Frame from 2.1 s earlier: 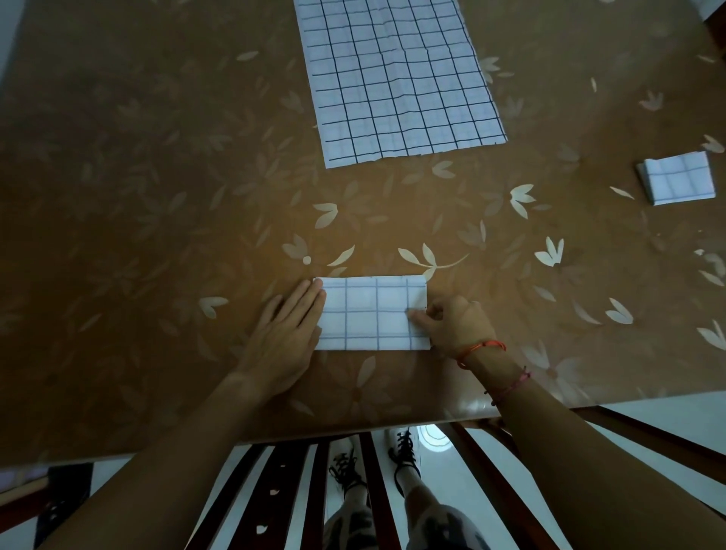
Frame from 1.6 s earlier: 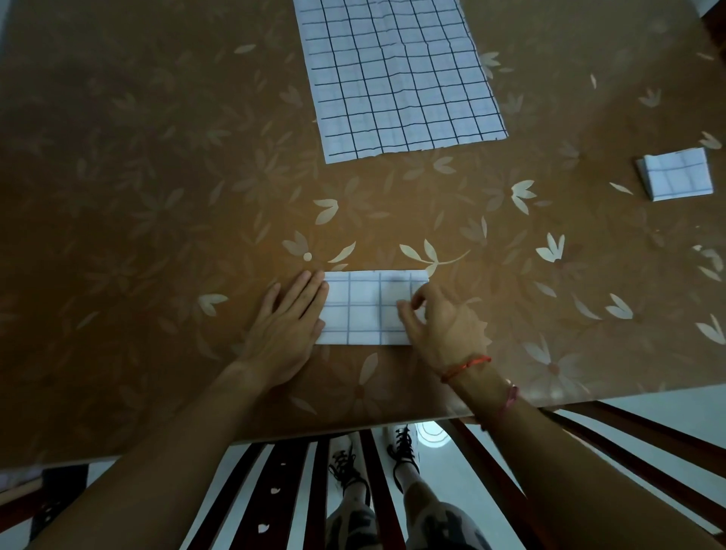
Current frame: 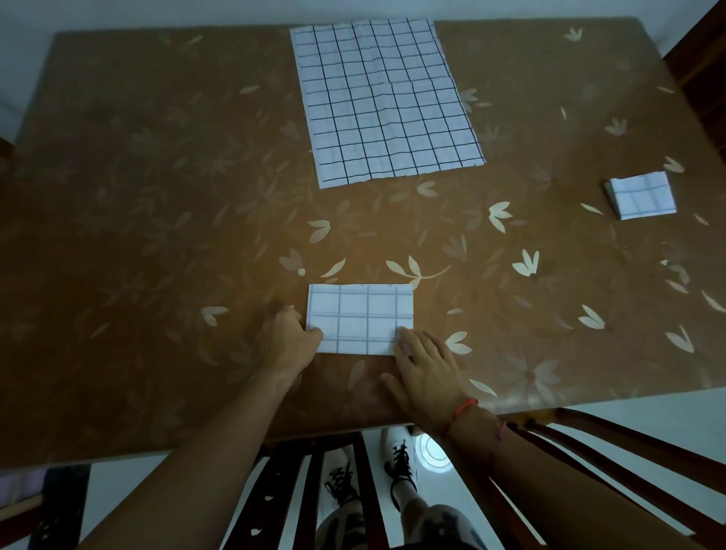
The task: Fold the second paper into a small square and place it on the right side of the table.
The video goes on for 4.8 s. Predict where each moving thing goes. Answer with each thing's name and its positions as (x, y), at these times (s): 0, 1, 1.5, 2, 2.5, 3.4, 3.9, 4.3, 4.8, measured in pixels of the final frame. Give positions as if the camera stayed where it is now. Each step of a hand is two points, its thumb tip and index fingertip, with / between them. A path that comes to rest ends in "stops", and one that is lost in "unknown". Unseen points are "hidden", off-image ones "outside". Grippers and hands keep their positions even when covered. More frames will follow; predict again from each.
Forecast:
small folded white grid paper: (360, 319) (365, 338) (375, 344) (381, 353) (376, 347) (381, 326) stops
left hand: (317, 327)/(304, 325) (336, 312)/(330, 306) (339, 311)/(331, 294) (350, 357)/(338, 340) (331, 366)/(347, 355) (353, 349)/(344, 365) (349, 336)/(339, 325) (354, 343)/(340, 329) (352, 362)/(350, 351)
right hand: (388, 374)/(402, 349) (417, 335)/(418, 318) (402, 328)/(398, 326) (400, 341)/(405, 336) (427, 377)/(396, 354) (402, 344)/(403, 333) (395, 310)/(408, 326) (398, 312)/(412, 326) (399, 318)/(404, 316)

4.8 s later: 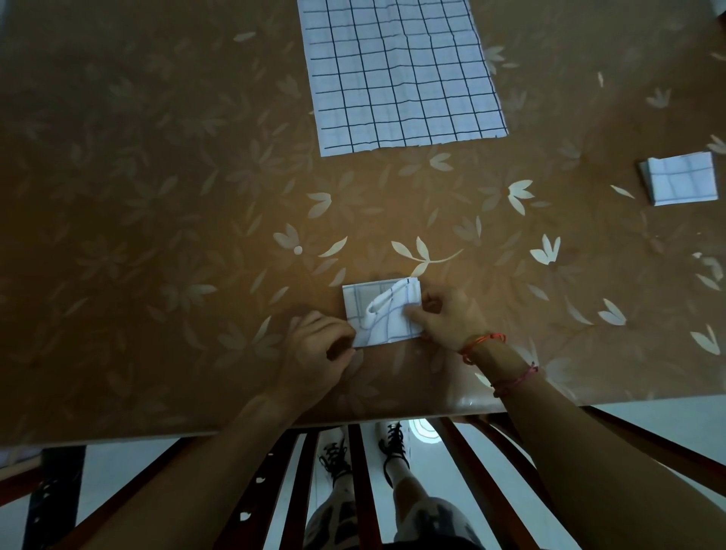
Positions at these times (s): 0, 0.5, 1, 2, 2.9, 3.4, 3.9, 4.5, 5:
small folded white grid paper: (383, 312) (380, 315) (378, 317) (383, 314) (377, 318) (377, 321) (399, 295) (494, 303) (487, 288)
left hand: (351, 352)/(349, 339) (349, 343)/(340, 346) (344, 331)/(351, 312) (346, 333)/(346, 303) (346, 332)/(347, 299) (344, 311)/(356, 293) (375, 276)/(360, 255) (457, 304)/(457, 296) (459, 290)/(452, 284)
right hand: (404, 306)/(408, 304) (409, 308)/(414, 315) (403, 299)/(417, 317) (351, 344)/(353, 306) (383, 347)/(408, 306) (391, 308)/(387, 270) (441, 310)/(447, 300) (520, 308)/(520, 310) (510, 282)/(509, 284)

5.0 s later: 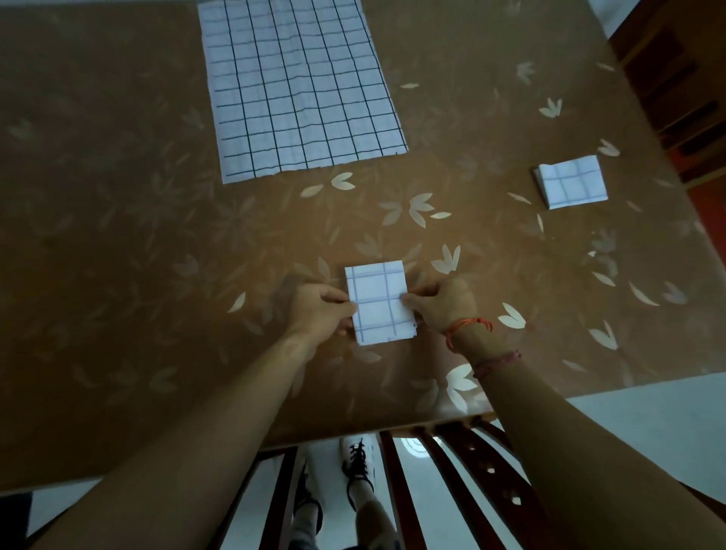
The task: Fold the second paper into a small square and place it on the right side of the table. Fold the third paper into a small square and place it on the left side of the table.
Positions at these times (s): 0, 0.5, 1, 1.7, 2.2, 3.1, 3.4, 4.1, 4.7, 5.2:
left hand: (353, 307)/(348, 302) (355, 296)/(351, 293) (354, 307)/(353, 309) (357, 315)/(357, 282) (360, 321)/(353, 286) (338, 286)/(334, 300) (349, 303)/(350, 314) (351, 309)/(354, 317) (352, 308)/(356, 315) (318, 280)/(320, 288)
right hand: (406, 295)/(407, 297) (403, 285)/(404, 286) (402, 297)/(405, 300) (369, 313)/(368, 276) (384, 309)/(391, 272) (431, 313)/(434, 309) (407, 296)/(415, 308) (419, 298)/(423, 304) (410, 308)/(418, 312) (409, 266)/(405, 273)

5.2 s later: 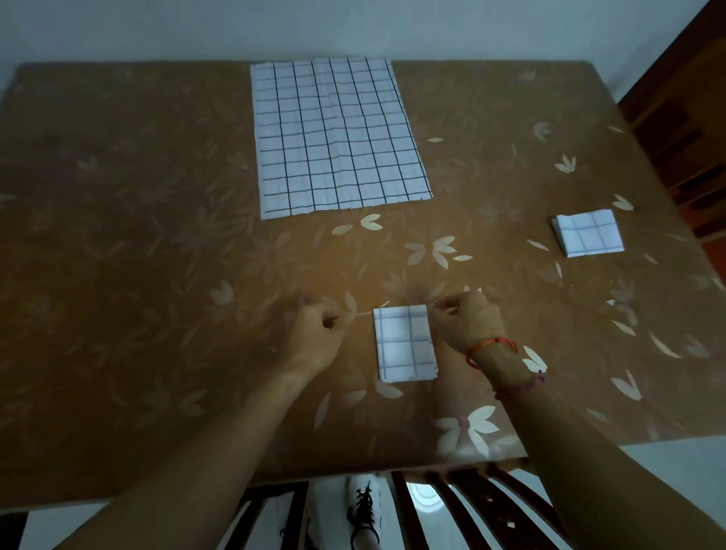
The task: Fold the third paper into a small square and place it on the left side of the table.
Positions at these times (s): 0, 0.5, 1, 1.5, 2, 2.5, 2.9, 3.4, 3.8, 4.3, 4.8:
white grid paper sheet: (337, 133) (337, 133) (337, 133) (337, 133) (334, 140) (304, 150) (271, 190) (189, 293) (158, 367) (183, 354) (218, 346)
left hand: (349, 313)/(350, 321) (277, 271)/(271, 233) (301, 220)/(283, 189) (306, 205)/(287, 174) (289, 197)/(286, 207) (234, 189)/(232, 200) (160, 266)/(167, 238) (44, 407)/(57, 407) outside (18, 344)/(16, 328) (108, 295)/(101, 289)
right hand: (435, 304)/(430, 311) (366, 253)/(389, 270) (356, 209)/(371, 179) (357, 200)/(374, 170) (345, 213)/(369, 181) (354, 211)/(366, 196) (376, 300)/(382, 290) (290, 352)/(295, 344) (268, 399)/(265, 406) (273, 310)/(282, 308) (302, 332)/(309, 328)

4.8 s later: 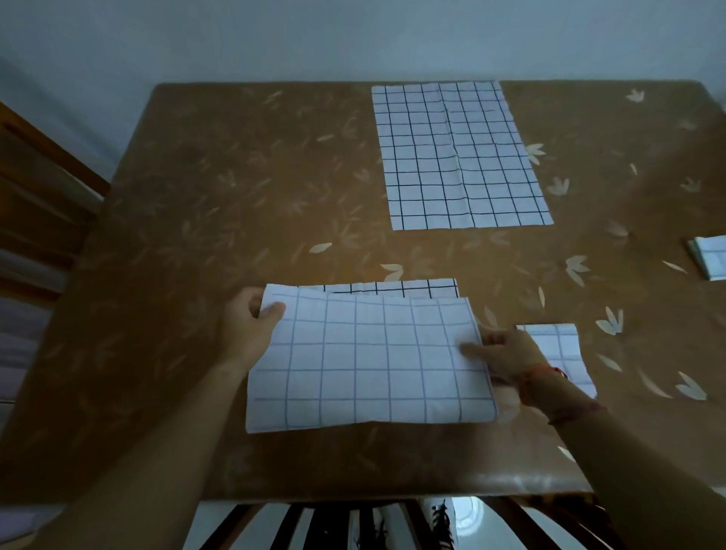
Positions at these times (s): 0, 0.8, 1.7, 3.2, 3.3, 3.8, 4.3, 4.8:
left hand: (282, 302)/(275, 296) (265, 420)/(250, 406) (368, 424)/(364, 393) (364, 410)/(366, 392) (364, 409)/(365, 392) (338, 418)/(321, 384) (362, 461)/(359, 416) (327, 477)/(304, 435)
right hand: (457, 345)/(462, 342) (467, 399)/(476, 396) (464, 350)/(473, 352) (388, 414)/(393, 374) (387, 414)/(391, 373) (385, 412)/(393, 366) stops

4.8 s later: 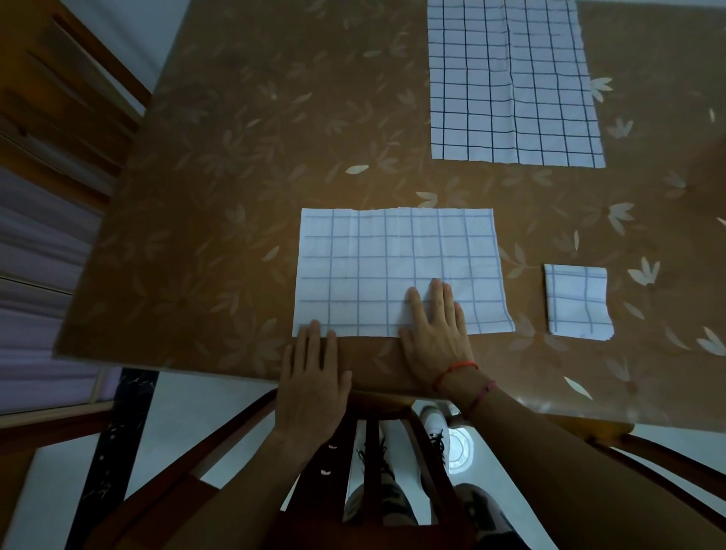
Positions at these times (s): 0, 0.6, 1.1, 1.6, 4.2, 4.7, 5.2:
white grid paper sheet: (400, 270) (400, 270) (400, 270) (400, 274) hidden (392, 294) (390, 297)
left hand: (346, 370)/(327, 336) (345, 370)/(322, 343) (347, 368)/(322, 343) (411, 351)/(397, 320) unknown
right hand: (403, 325)/(415, 286) (372, 374)/(382, 333) (476, 364)/(496, 336) (500, 323)/(506, 305) unknown

